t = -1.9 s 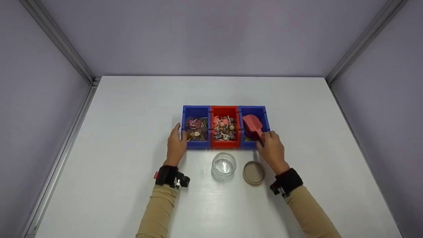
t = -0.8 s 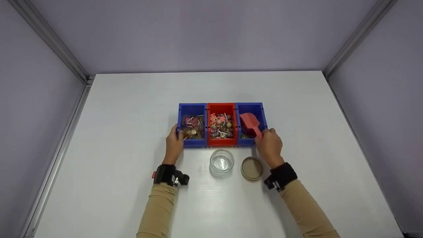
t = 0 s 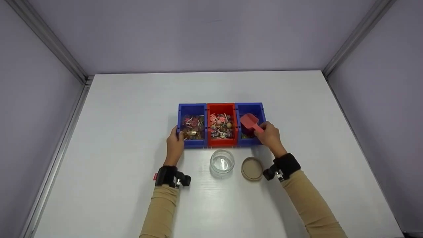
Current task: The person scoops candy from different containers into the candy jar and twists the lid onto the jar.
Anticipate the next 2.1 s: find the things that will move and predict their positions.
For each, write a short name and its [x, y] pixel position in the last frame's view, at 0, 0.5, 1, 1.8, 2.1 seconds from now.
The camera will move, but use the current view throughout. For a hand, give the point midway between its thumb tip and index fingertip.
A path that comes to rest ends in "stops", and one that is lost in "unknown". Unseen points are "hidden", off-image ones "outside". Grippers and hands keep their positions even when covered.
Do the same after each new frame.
pink plastic scoop: [251, 122] [252, 122] [256, 124] [258, 132] [260, 132]
right hand: [258, 130] [259, 126] [264, 125] [265, 127] [266, 123]

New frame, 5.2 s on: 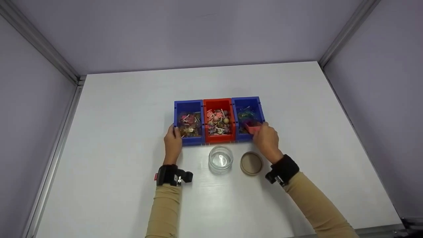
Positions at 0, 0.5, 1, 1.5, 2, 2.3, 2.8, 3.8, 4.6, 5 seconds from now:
left hand: [178, 125] [178, 125] [178, 125] [178, 125] [178, 125] [178, 125] [178, 125] [178, 124] [214, 147] [220, 156]
right hand: [259, 129] [259, 130] [261, 133] [259, 135] [258, 135] [260, 134] [261, 134] [263, 133] [265, 134] [267, 135]

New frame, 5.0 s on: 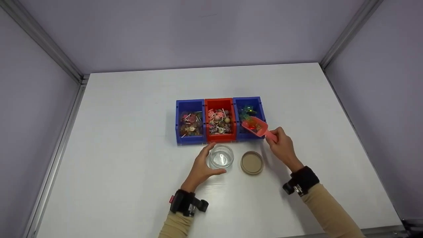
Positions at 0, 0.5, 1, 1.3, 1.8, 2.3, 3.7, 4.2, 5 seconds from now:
pink plastic scoop: [257, 128] [257, 130] [254, 138] [251, 144] [249, 147] [247, 147] [243, 145] [244, 146] [251, 141]
left hand: [221, 155] [223, 153] [224, 148] [224, 148] [224, 149] [224, 148] [224, 149] [224, 148] [213, 141]
right hand: [268, 135] [269, 137] [269, 142] [266, 146] [263, 148] [262, 147] [254, 143] [257, 145] [263, 141]

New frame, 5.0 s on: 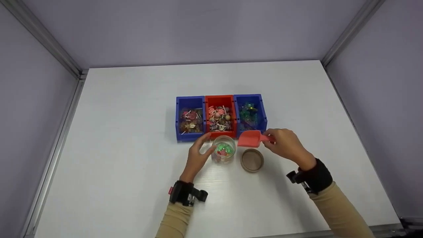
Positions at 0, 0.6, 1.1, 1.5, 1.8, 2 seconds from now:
pink plastic scoop: [252, 139] [256, 136] [259, 130] [258, 127] [257, 123] [257, 122]
left hand: [214, 138] [178, 129] [178, 120] stops
right hand: [264, 139] [267, 136] [270, 130] [267, 126] [267, 121] [266, 117]

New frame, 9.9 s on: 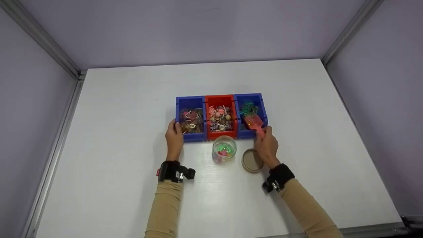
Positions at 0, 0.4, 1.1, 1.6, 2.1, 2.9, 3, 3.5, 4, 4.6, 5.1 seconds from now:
pink plastic scoop: [255, 123] [256, 121] [257, 121] [252, 127] [248, 136] [246, 144] [245, 144] [243, 142] [242, 144] [248, 138] [256, 129]
right hand: [259, 131] [261, 130] [263, 130] [262, 135] [261, 142] [258, 147] [259, 146] [254, 142] [255, 143] [261, 139] [267, 130]

